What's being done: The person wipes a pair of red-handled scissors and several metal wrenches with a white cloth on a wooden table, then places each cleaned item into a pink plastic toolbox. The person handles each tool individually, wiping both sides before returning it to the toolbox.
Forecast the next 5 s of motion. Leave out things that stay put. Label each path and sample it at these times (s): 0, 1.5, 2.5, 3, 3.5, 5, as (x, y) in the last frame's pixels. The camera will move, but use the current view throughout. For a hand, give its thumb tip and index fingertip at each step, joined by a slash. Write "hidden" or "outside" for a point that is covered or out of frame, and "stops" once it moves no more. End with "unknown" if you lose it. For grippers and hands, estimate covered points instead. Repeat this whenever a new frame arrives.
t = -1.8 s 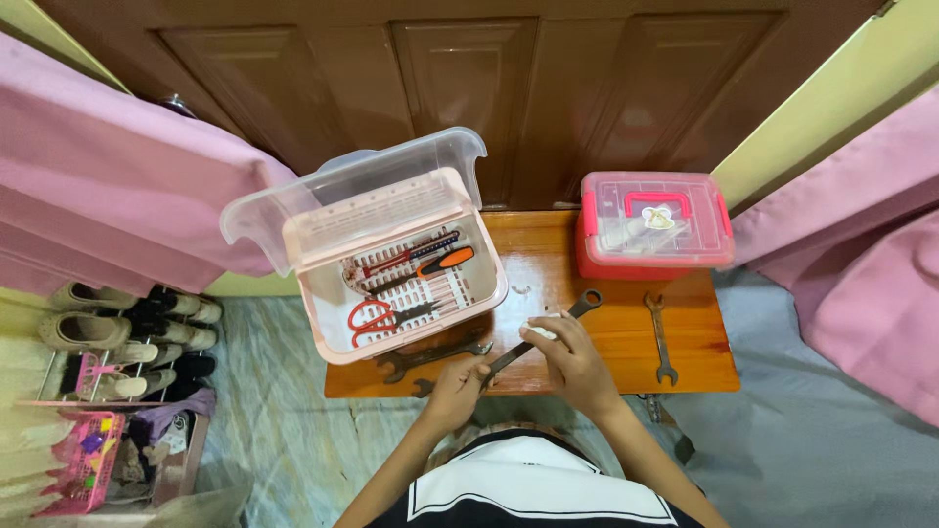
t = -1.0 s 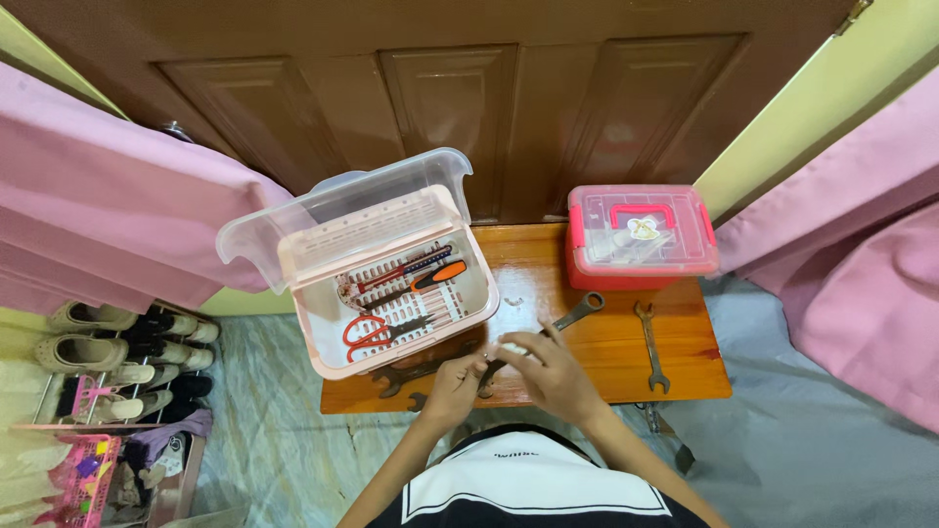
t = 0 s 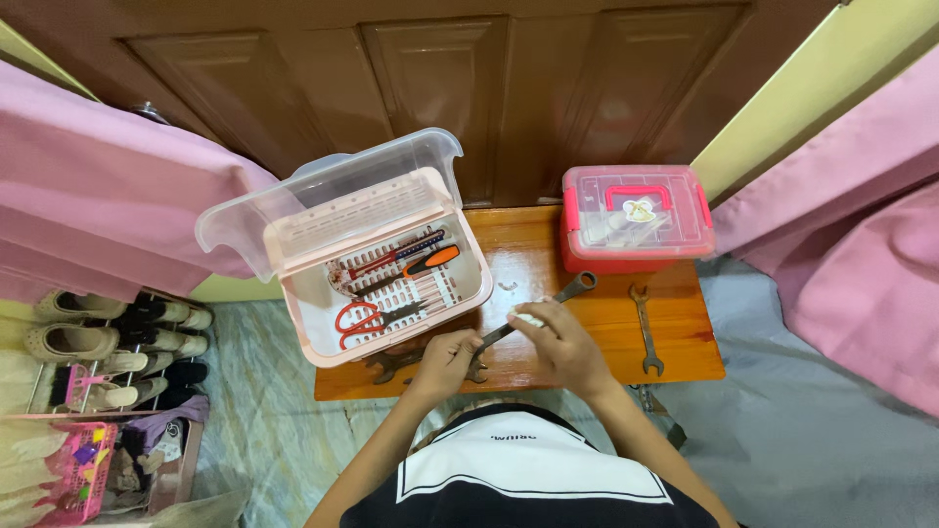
long dark combination wrench: (525, 318) (507, 285) (506, 296) (508, 299) (512, 303) (514, 319)
small white cloth: (525, 318) (576, 233) (528, 282) (526, 288) (528, 293) (536, 300)
left hand: (480, 337)/(479, 359) (475, 314)/(475, 323) (477, 324)/(483, 348) (471, 317)/(485, 346) (474, 320)/(487, 348) (474, 324)/(491, 360)
right hand: (535, 337)/(511, 319) (577, 223)/(569, 211) (528, 292)/(525, 272) (526, 293)/(524, 276) (528, 302)/(524, 289) (537, 315)/(529, 297)

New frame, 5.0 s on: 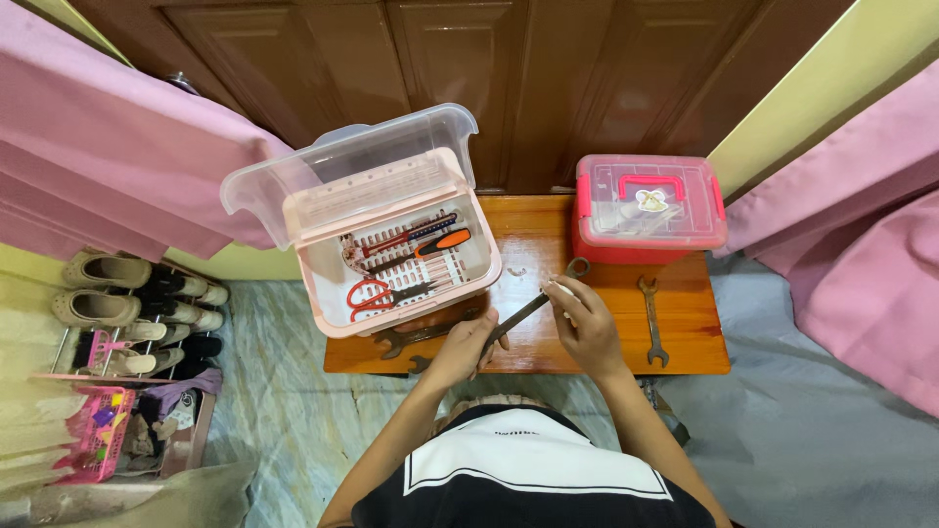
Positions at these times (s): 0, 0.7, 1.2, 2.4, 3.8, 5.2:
small white cloth: (555, 289) (580, 290) (592, 285) (579, 285) (575, 288) (550, 311)
left hand: (490, 311)/(504, 348) (492, 317)/(502, 353) (490, 322)/(500, 355) (490, 323)/(498, 355) (504, 328)/(500, 352) (481, 288)/(486, 283)
right hand: (554, 304)/(548, 286) (575, 292)/(572, 274) (584, 282)/(582, 264) (573, 285)/(570, 273) (573, 272)/(562, 270) (539, 319)/(540, 319)

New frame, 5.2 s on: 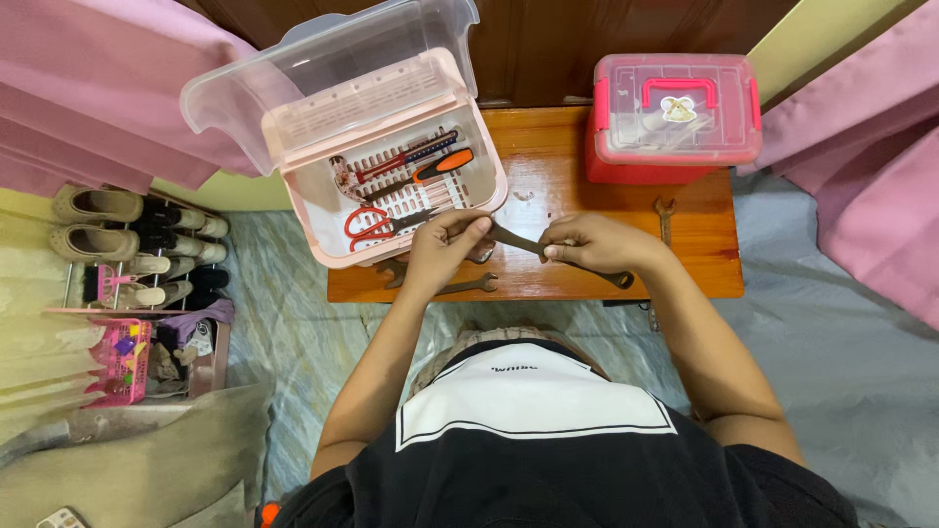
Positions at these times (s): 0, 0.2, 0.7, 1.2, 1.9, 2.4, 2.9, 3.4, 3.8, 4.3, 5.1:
long dark combination wrench: (543, 251) (539, 248) (521, 217) (532, 214) (509, 198) (508, 206) (500, 222) (507, 209) (515, 210) (527, 211) (519, 213)
small white cloth: (558, 246) (569, 238) (596, 221) (592, 200) (563, 193) (541, 187) (531, 195) (521, 203) (521, 205) (516, 204) (527, 200)
left hand: (481, 223)/(488, 217) (477, 221)/(481, 217) (453, 214)/(458, 211) (500, 239)/(483, 231) (481, 229)/(465, 227) (483, 237)/(465, 238) (484, 243)/(467, 237) (485, 234)/(464, 238) (491, 234)/(489, 248) (488, 226)/(479, 257) (477, 213)/(473, 254)
right hand: (545, 256)/(546, 256) (540, 253)/(539, 248) (598, 185)/(578, 205) (577, 163)/(581, 195) (554, 192)/(533, 176) (554, 214)/(530, 199) (523, 221)/(513, 210) (537, 220)/(514, 203) (539, 221)/(516, 211) (523, 235)/(506, 228) (539, 222)/(519, 210)

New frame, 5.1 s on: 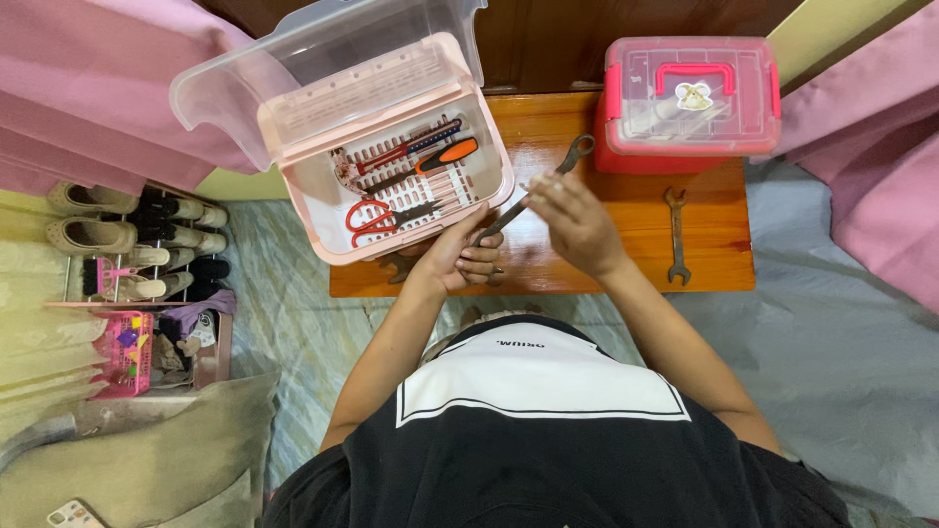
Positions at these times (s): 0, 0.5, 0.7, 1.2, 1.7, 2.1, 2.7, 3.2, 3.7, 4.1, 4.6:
long dark combination wrench: (525, 202) (534, 210) (538, 214) (542, 218) (542, 230) (543, 229) (542, 232) (541, 230) (544, 231) (537, 230) (537, 237)
small white cloth: (534, 189) (551, 191) (596, 160) (605, 156) (589, 199) (619, 195) (628, 190) (589, 182) (607, 191) (605, 196) (603, 203)
left hand: (483, 202)/(479, 243) (489, 208)/(482, 251) (494, 213)/(486, 255) (497, 218)/(489, 260) (497, 224)/(489, 267) (493, 225)/(488, 270) (491, 228)/(481, 272) (497, 231)/(489, 271) (504, 239)/(497, 270) (505, 239)/(496, 269) (500, 245)/(499, 264)
right hand: (546, 211)/(527, 199) (562, 216)/(539, 206) (596, 190)/(578, 177) (607, 180)/(599, 157) (603, 181)/(586, 174) (599, 185)/(591, 185) (600, 188)/(606, 176) (592, 213)/(585, 192) (582, 219)/(570, 204) (568, 228)/(549, 215) (606, 197)/(600, 186)

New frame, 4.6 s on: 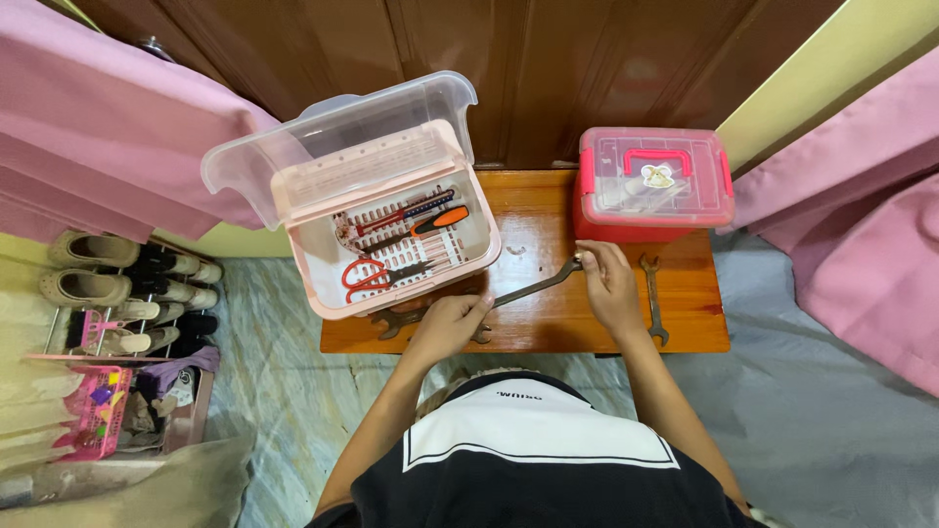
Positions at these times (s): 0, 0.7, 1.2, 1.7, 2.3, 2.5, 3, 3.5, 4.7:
long dark combination wrench: (525, 290) (531, 302) (503, 283) (480, 278) (421, 257) (413, 247) (420, 257) (428, 256) (415, 251)
small white cloth: (584, 260) (591, 282) (580, 259) (572, 263) (476, 235) hidden hidden hidden hidden
left hand: (491, 298)/(489, 315) (479, 290)/(472, 299) (427, 278)/(443, 281) (401, 279)/(417, 280) (356, 269)/(363, 263) (369, 273)/(359, 264) (370, 271)/(376, 262) (384, 261)/(387, 263) (401, 260)/(389, 256)
right hand: (586, 254)/(580, 244) (590, 256)/(588, 287) (594, 230)/(576, 249) (557, 252)/(544, 255) (453, 253)/(452, 228) (447, 236)/(449, 220) (449, 229)/(449, 232) (452, 228)/(455, 231) (427, 263)/(427, 250)

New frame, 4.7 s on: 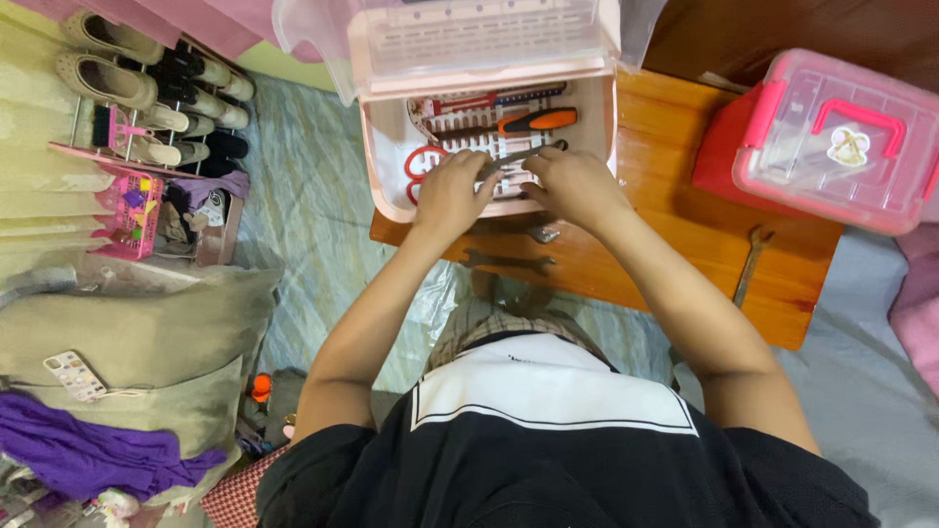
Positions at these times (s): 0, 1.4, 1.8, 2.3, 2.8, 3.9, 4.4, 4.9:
small white cloth: hidden (736, 364) (763, 332) (752, 311) (755, 318) (692, 346) (705, 339) (644, 309)
rusty double open-ended wrench: (747, 271) (747, 271) (747, 271) (749, 279) (754, 289) (627, 313) (616, 307) (610, 300)
left hand: (498, 176)/(485, 167) (686, 313)/(677, 304) (750, 271)/(743, 275) (753, 248)/(752, 249) (730, 242)/(725, 244) (592, 266)/(577, 296) (561, 253)/(557, 289) (567, 260)/(562, 295)
right hand: (526, 188)/(531, 172) (719, 348)/(727, 344) (752, 316)/(769, 315) (741, 301)/(760, 307) (745, 310)/(761, 308) (671, 351)/(679, 331) (664, 334)/(689, 324) (633, 336)/(640, 307)

